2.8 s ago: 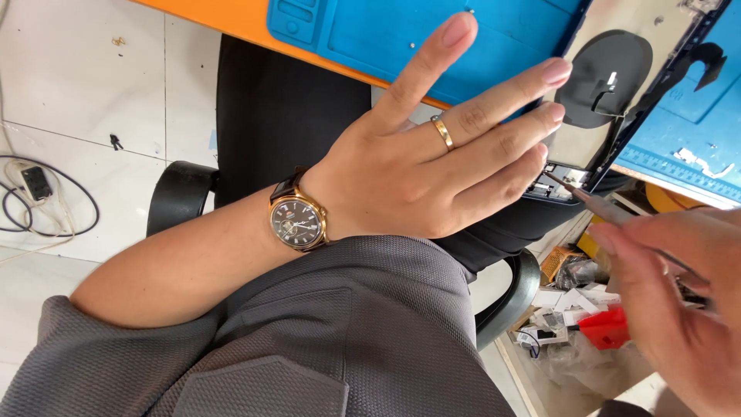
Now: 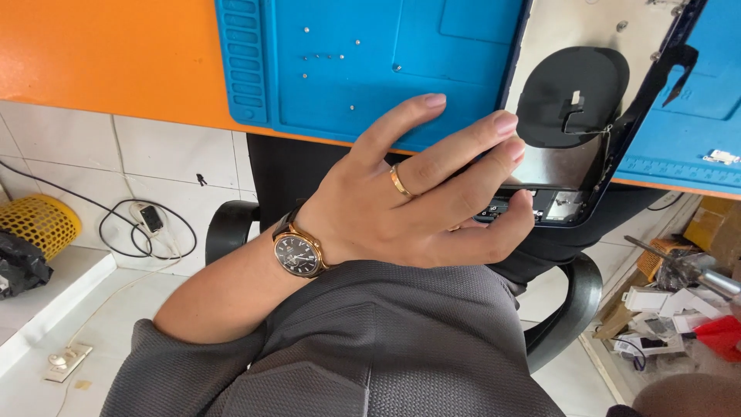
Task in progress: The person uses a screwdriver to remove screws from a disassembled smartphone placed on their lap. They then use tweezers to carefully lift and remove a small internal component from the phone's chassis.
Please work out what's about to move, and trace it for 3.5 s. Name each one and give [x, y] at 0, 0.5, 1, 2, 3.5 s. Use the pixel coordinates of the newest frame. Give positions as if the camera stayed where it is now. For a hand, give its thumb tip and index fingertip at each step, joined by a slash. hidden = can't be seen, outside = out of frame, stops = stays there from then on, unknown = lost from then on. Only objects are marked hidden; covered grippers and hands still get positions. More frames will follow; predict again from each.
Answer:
silver screwdriver: hidden [716, 132] [461, 115] [698, 262] [615, 262]
tiny silver screw: [352, 108] [352, 108] [352, 108] hidden [512, 234]
left hand: [513, 201]/[531, 199] [499, 219]/[503, 209] [471, 219]/[502, 193] [486, 273]/[456, 236] [481, 218]/[505, 181]

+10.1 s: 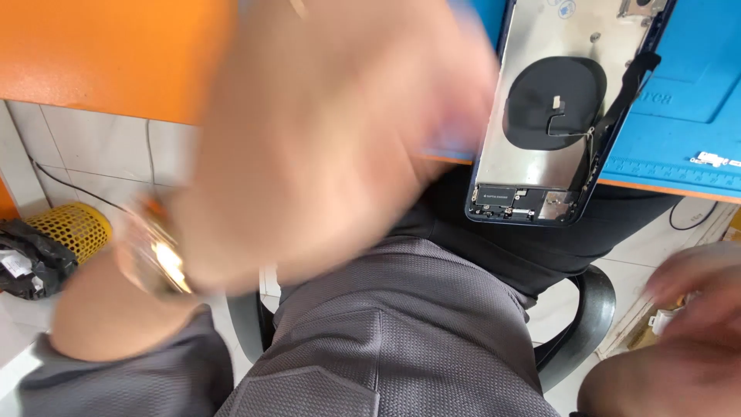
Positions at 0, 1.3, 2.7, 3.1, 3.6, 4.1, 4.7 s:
silver screwdriver: hidden [610, 323] [579, 315] [564, 298] [581, 268] [541, 295] [549, 305]
left hand: [406, 98]/[389, 135] [451, 191]/[449, 193] [446, 168]/[502, 122] [443, 172]/[499, 125] [437, 173]/[490, 124] [424, 174]/[476, 126] [431, 176]/[482, 129]

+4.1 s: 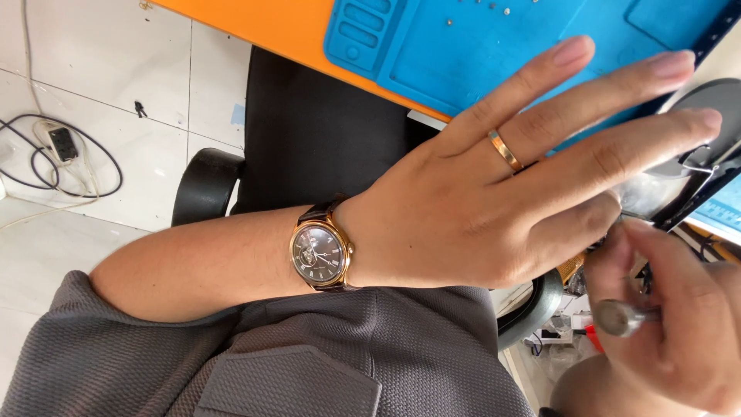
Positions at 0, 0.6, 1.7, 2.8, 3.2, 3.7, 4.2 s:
silver screwdriver: [625, 316] [623, 324] [593, 313] [577, 304] [583, 300] [623, 368] [586, 306]
left hand: [621, 189]/[687, 142] [624, 192]/[687, 146] [621, 200]/[687, 132] [613, 223]/[655, 158] [615, 218]/[648, 162] [669, 205]/[660, 184] [673, 194]/[674, 199]
right hand: [645, 223]/[637, 229] [632, 225]/[627, 219] [621, 256]/[614, 216] [573, 263]/[614, 210] [572, 249]/[615, 201] [597, 301]/[617, 266] [656, 275]/[595, 225]

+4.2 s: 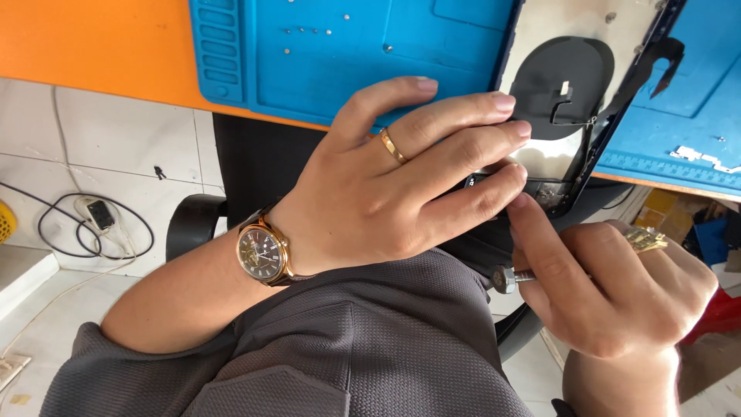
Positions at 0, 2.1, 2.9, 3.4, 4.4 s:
blue-handled screwdriver: hidden [698, 12] outside outside [639, 245]
left hand: [518, 157]/[523, 162] [422, 298]/[431, 252] [378, 286]/[376, 241] [384, 277]/[379, 237] [534, 137]/[516, 158]
right hand: [568, 236]/[513, 200] [681, 140]/[677, 97] outside outside [641, 247]/[656, 238]

